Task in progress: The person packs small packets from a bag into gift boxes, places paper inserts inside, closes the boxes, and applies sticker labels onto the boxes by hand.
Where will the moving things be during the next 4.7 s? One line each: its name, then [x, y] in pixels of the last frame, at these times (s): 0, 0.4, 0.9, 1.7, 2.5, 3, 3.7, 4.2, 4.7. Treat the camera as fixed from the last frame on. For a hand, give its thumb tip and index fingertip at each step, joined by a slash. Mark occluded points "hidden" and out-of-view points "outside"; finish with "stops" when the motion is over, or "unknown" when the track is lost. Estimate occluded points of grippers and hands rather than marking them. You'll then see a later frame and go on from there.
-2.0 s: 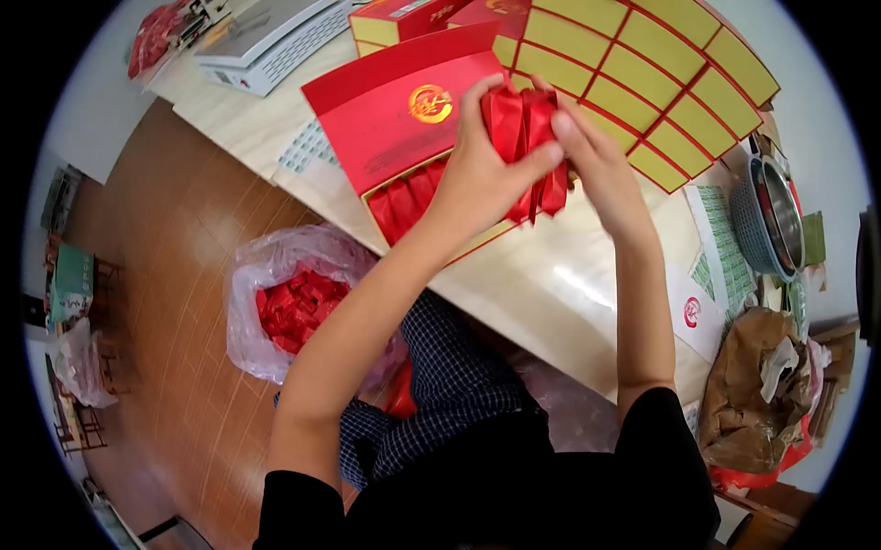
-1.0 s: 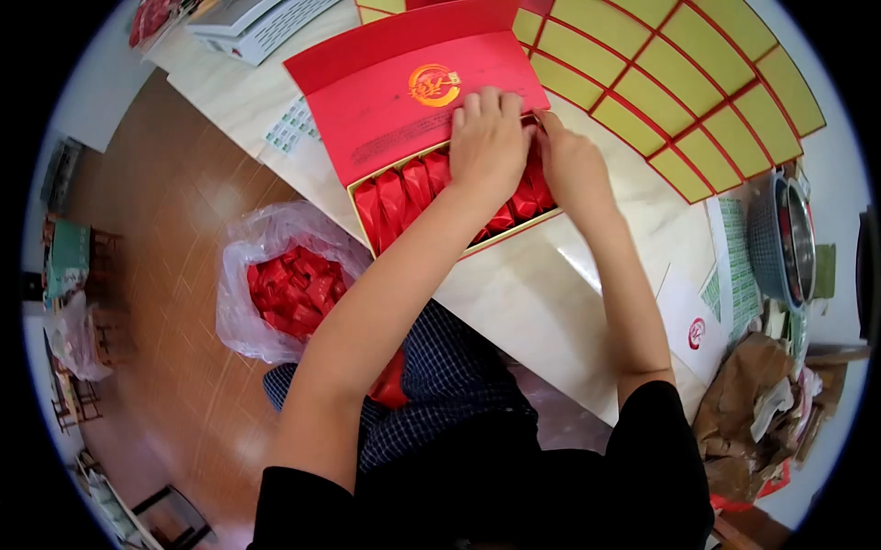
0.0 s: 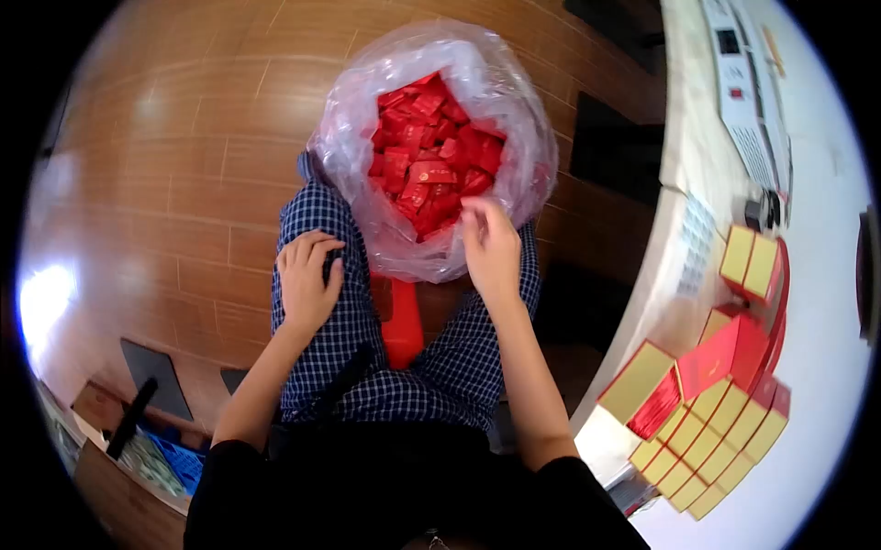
pair of red packets: hidden hidden hidden [450, 315] [474, 384] [510, 390] [674, 479] [685, 423] [684, 419]
left hand: [333, 259]/[335, 244] [317, 239]/[322, 233] [317, 241]/[322, 236] [436, 330]/[457, 257] [484, 303]/[499, 293] [535, 383]/[529, 328] [678, 474]/[693, 449] [668, 415]/[670, 411] [664, 419]/[666, 411]
right hand: [467, 219]/[468, 208] [388, 160]/[401, 138] [402, 173]/[406, 165] [474, 316]/[463, 294] [508, 410]/[484, 398] [511, 423]/[539, 406] [680, 478]/[696, 478] [696, 419]/[711, 423] [687, 416]/[702, 417]

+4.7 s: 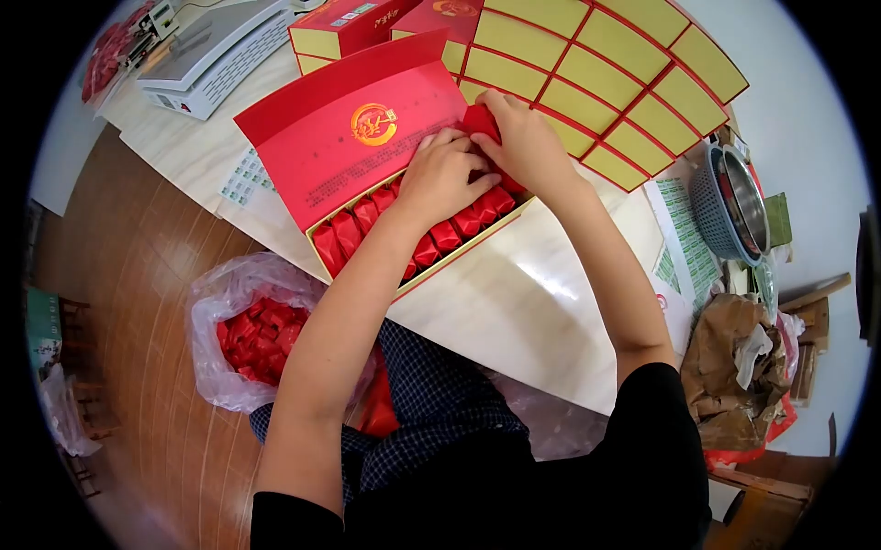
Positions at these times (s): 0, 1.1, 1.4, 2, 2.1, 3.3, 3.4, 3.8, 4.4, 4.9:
pair of red packets: [487, 140] [497, 178] [504, 181] [485, 170] [486, 171] [511, 182] [511, 182] [511, 182] hidden hidden
translucent paper insert with red logo: [669, 307] [669, 307] [669, 307] [669, 307] [669, 307] [652, 302] [653, 301] [655, 302] [453, 300] [413, 225]
left hand: [485, 176]/[478, 171] [465, 148]/[459, 142] [474, 172]/[475, 168] [477, 176]/[472, 177] [477, 175]/[473, 176] [498, 168]/[487, 139] [497, 167]/[488, 142] [492, 159]/[487, 143] [397, 279]/[392, 251] [337, 253]/[306, 223]
right hand: [481, 136]/[487, 104] [472, 129]/[474, 117] [470, 126]/[473, 103] [485, 157]/[489, 123] [488, 162]/[491, 126] [644, 273]/[644, 261] [644, 271]/[643, 263] [649, 274]/[651, 271] [509, 278]/[506, 256] [493, 147]/[497, 152]

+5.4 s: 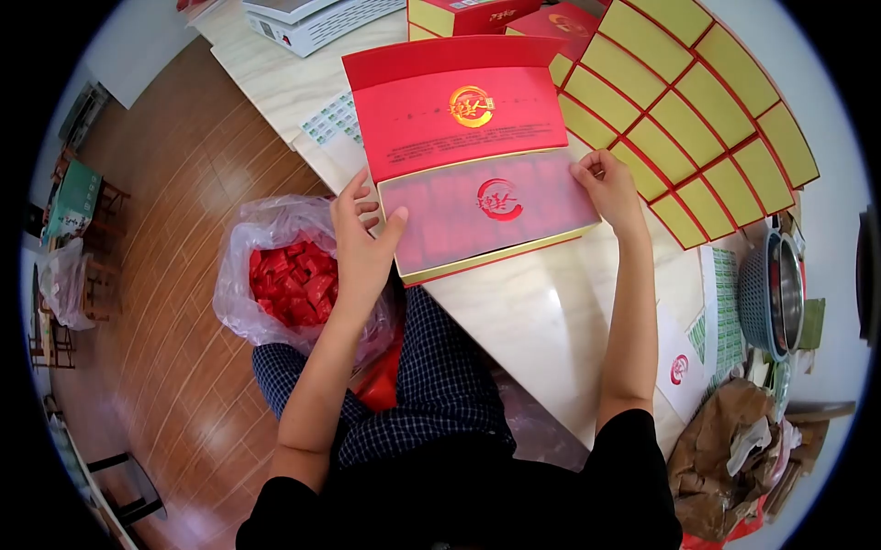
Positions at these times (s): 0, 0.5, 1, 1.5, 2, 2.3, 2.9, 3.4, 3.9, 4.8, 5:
red and gold gift box: [479, 176] [488, 186] [493, 209] [474, 212] [473, 214] [472, 213] [481, 214] [481, 214] [481, 214] [464, 253] [473, 277]
white sheet of QR stickers: [335, 124] [335, 124] [335, 124] [335, 124] [364, 123] [354, 128] [385, 71] [369, 112] [370, 109] [382, 159] [382, 159]
small QR sticker label: hidden hidden hidden hidden hidden hidden hidden hidden [416, 107] [450, 198] [452, 241]
left hand: [402, 211]/[361, 172] [314, 120]/[345, 99] [485, 266]/[474, 192] [459, 260]/[464, 189] [332, 135]/[282, 133] [320, 143]/[286, 145] [370, 133]/[366, 114] [362, 123]/[389, 125] [326, 122]/[349, 123] [431, 276]/[400, 241] [433, 297]/[417, 263]
right hand: [574, 165]/[580, 171] [620, 147]/[609, 154] [636, 136]/[609, 141] [539, 162]/[547, 146] [544, 160]/[547, 151] [545, 160]/[548, 151] [401, 124]/[404, 105] [406, 132]/[407, 120] [439, 114]/[443, 106] [465, 192]/[469, 194] [464, 235]/[469, 233]

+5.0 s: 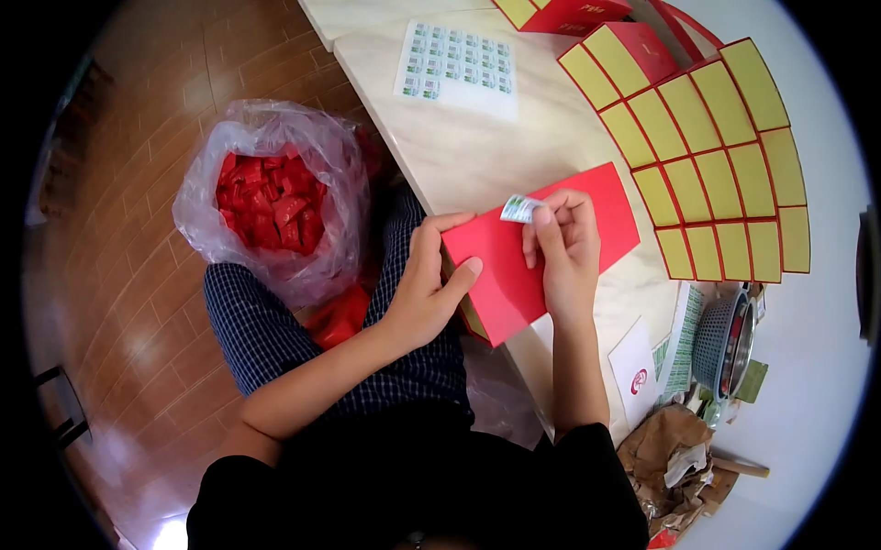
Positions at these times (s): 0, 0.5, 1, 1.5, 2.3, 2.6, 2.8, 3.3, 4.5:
red and gold gift box: [538, 253] [542, 255] [540, 252] [538, 250] [539, 246] [541, 247] [542, 248] [543, 249] [591, 275]
small QR sticker label: [522, 209] [489, 253] [481, 257] [477, 258] [478, 258] [477, 257] [477, 257] [473, 258] [592, 215]
left hand: [476, 260]/[463, 217] [442, 224]/[478, 233] unknown
right hand: [540, 208]/[542, 206] [509, 245]/[508, 219] [500, 249]/[499, 214] [498, 249]/[498, 214] [499, 251]/[499, 219] [498, 252]/[499, 222] [498, 252]/[499, 222] [490, 256]/[486, 223] [546, 330]/[644, 322]

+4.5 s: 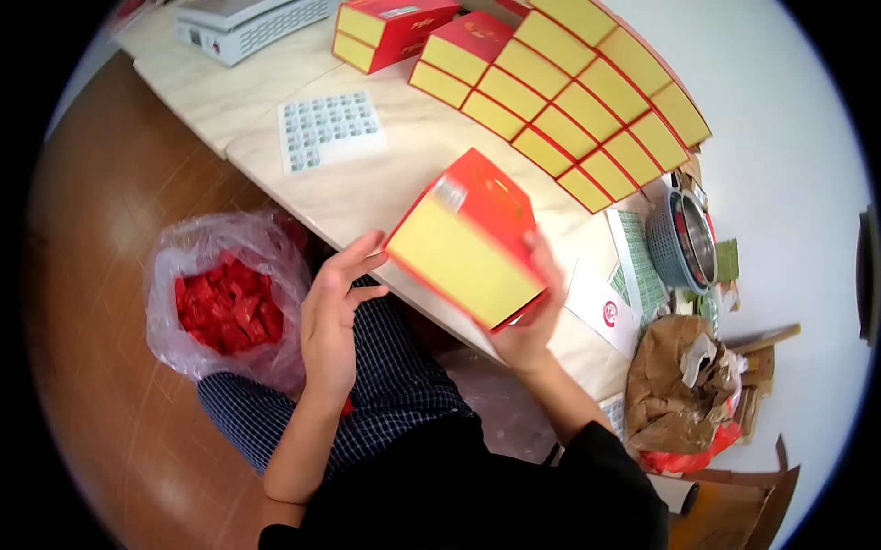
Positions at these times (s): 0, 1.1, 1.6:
red and gold gift box: [471, 236] [451, 214] [448, 215]
left hand: [337, 268]/[371, 238] [410, 291]/[395, 253] [414, 290]/[387, 261]
right hand: [464, 298]/[536, 249] [618, 216]/[636, 218] [622, 215]/[628, 218]

